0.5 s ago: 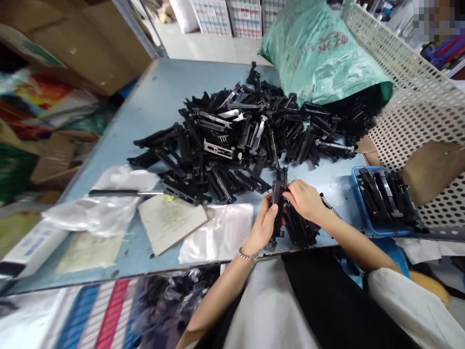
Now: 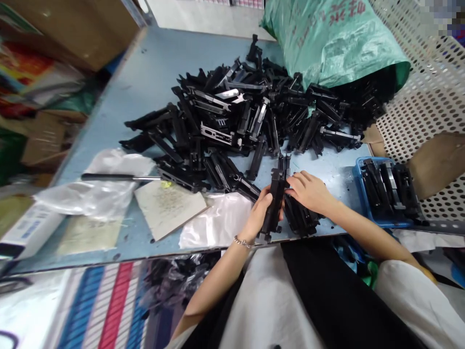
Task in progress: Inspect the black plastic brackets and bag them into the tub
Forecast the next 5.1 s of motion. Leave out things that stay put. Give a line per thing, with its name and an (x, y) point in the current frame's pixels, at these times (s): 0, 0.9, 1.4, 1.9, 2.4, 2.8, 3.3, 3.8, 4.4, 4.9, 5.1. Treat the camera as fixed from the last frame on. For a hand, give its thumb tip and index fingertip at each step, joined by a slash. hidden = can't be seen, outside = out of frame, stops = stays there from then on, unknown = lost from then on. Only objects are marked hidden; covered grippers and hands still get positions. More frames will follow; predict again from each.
black plastic bracket: (274, 202) (270, 206) (262, 200) (239, 211) (283, 215) (280, 217) (280, 217) (267, 215) (259, 208) (247, 228) (249, 228)
black plastic bracket: hidden hidden hidden hidden (299, 140) (298, 148) (299, 161) stops
black plastic bracket: (286, 166) (286, 166) (286, 166) (286, 166) (286, 166) (286, 161) (277, 158) stops
left hand: (271, 193)/(277, 188) (277, 202)/(276, 187) (265, 190)/(266, 187) (236, 207)/(239, 204) (281, 211)/(276, 195) (291, 173)/(293, 170) (284, 186)/(280, 176) (261, 217)/(251, 200) (225, 217)/(225, 222) (219, 224)/(226, 206) (230, 234)/(238, 211)
right hand: (286, 186)/(289, 186) (282, 189)/(284, 191) (272, 216)/(280, 210) (254, 199)/(251, 182) (305, 143)/(303, 135) (305, 151)/(303, 143) (299, 203)/(293, 196) (272, 243)/(268, 224) (260, 224)/(259, 220) (256, 247)/(251, 232) (255, 242)/(250, 226)

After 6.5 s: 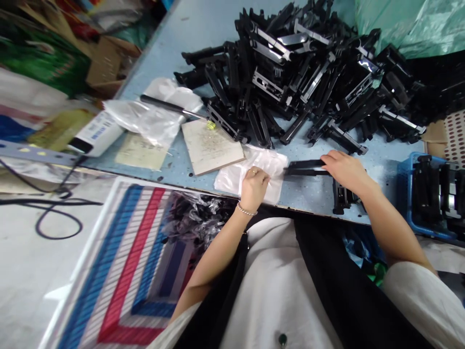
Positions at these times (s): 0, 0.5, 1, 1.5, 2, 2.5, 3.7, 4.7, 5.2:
black plastic bracket: (307, 169) (306, 164) (283, 150) (279, 192) (266, 178) hidden hidden hidden hidden
black plastic bracket: (340, 198) (340, 198) (340, 198) (340, 198) (340, 198) (333, 185) (283, 192) (222, 227) hidden
black plastic bracket: (352, 195) (352, 195) (352, 195) (352, 195) (352, 195) (352, 195) (352, 195) (346, 175) (332, 183)
small clear plastic bag: (256, 172) (256, 171) (257, 173) (257, 173) (265, 177) hidden hidden hidden hidden
small clear plastic bag: hidden hidden hidden hidden hidden hidden (267, 178) (223, 226) hidden
left hand: (269, 177)/(269, 180) (273, 179)/(270, 177) (265, 175)/(264, 176) (252, 179)/(261, 161) (276, 222)/(285, 206) unknown
right hand: (323, 164)/(321, 164) (310, 180)/(309, 185) (284, 167)/(282, 171) (284, 202)/(282, 207) (274, 207)/(273, 209) (323, 191)/(330, 174) (284, 199)/(285, 204) (342, 187)/(343, 178) (338, 194)/(337, 195)

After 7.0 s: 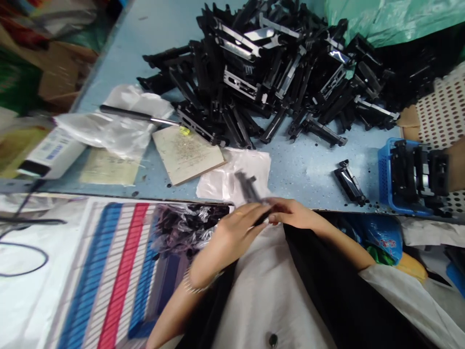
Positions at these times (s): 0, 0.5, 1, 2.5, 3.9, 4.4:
black plastic bracket: (349, 182) (328, 178) (319, 178) hidden hidden hidden
black plastic bracket: (326, 132) (326, 132) (326, 132) (323, 142) (295, 178) (321, 164)
black plastic bracket: (298, 123) (298, 123) (298, 123) (298, 123) (298, 123) (286, 158)
left hand: (258, 228)/(271, 207) (245, 214)/(246, 214) (250, 178)/(250, 179) unknown
right hand: (270, 215)/(263, 212) (324, 185)/(316, 180) (322, 186)/(325, 185) (330, 141)/(327, 149) (301, 139)/(296, 143) (300, 163)/(295, 153)

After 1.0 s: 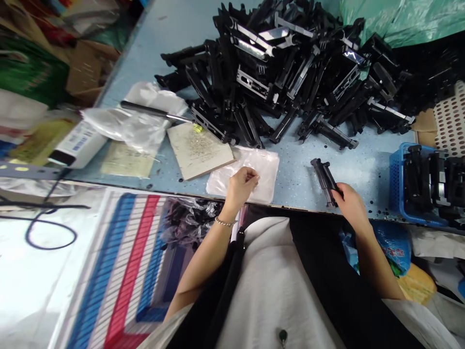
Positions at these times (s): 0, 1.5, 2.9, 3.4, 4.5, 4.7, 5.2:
black plastic bracket: (337, 134) (332, 145) (302, 180) (330, 168) stops
black plastic bracket: (308, 124) (308, 124) (308, 124) (294, 159) (305, 172) (293, 151) (299, 153)
right hand: (329, 190)/(331, 188) (339, 145)/(336, 152) (310, 142)/(305, 145) (308, 165)/(304, 155) (304, 194)/(304, 190) (310, 174)/(305, 188) (309, 180)/(310, 194)

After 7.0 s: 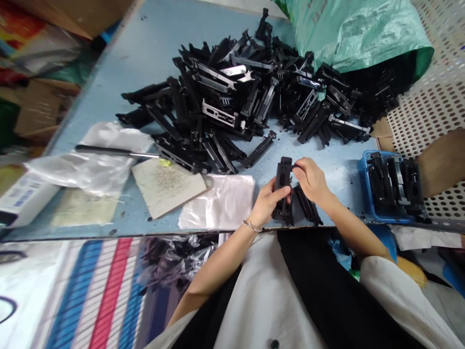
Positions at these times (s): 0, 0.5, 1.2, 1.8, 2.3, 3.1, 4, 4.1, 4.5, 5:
black plastic bracket: (283, 190) (267, 187) (296, 183) stops
black plastic bracket: (259, 150) (259, 150) (247, 169) (257, 189) (259, 198) hidden hidden (285, 183) stops
black plastic bracket: hidden hidden hidden hidden hidden (278, 194) (269, 213) (267, 208) (274, 200) (270, 214)
left hand: (290, 184)/(286, 184) (267, 178)/(265, 174) (256, 176)/(253, 169) (260, 178)/(256, 172) (260, 191)/(253, 179) (283, 185)/(288, 175) (272, 188)/(279, 193) (267, 192)/(271, 194) (273, 183)/(278, 188) (257, 206)/(258, 214)
right hand: (294, 168)/(294, 174) (265, 216)/(275, 215) (262, 176)/(260, 170) (267, 188)/(272, 196) (283, 162)/(287, 166) (291, 196)/(287, 203) (266, 241)/(276, 233) (271, 234)/(279, 231) (308, 190)/(303, 180) (285, 221)/(281, 207)

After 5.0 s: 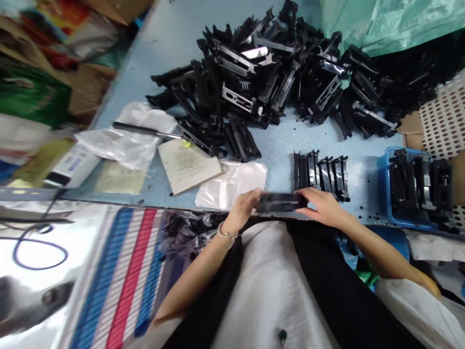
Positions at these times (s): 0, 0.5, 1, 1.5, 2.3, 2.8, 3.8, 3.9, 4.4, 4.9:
black plastic bracket: (301, 172) (301, 172) (301, 172) (301, 172) (301, 172) (300, 172) (264, 197) (264, 195) (234, 218) (160, 279)
black plastic bracket: (280, 202) (266, 153) (258, 152) (263, 163) (231, 188) (199, 262) hidden hidden hidden hidden
small clear plastic bag: hidden (234, 186) (233, 185) (237, 183) (230, 186) (202, 258) hidden hidden hidden hidden
small clear plastic bag: hidden hidden hidden hidden hidden (234, 185) (242, 183) (242, 184) (238, 209) (186, 263)
left hand: (268, 193)/(268, 201) (246, 188)/(244, 188) (245, 189)/(237, 185) (226, 192)/(237, 176) (248, 223)/(260, 206) (194, 254)/(201, 254) (235, 190)/(243, 179) (235, 194)/(243, 176) (239, 236)/(245, 217) (173, 272)/(185, 255)
right hand: (295, 210)/(291, 196) (268, 172)/(263, 175) (262, 168)/(255, 174) (271, 183)/(264, 186) (243, 216)/(249, 215) (301, 170)/(303, 166) (270, 207)/(268, 210) (270, 206)/(264, 207) (266, 210)/(259, 211) (313, 162)/(302, 163)

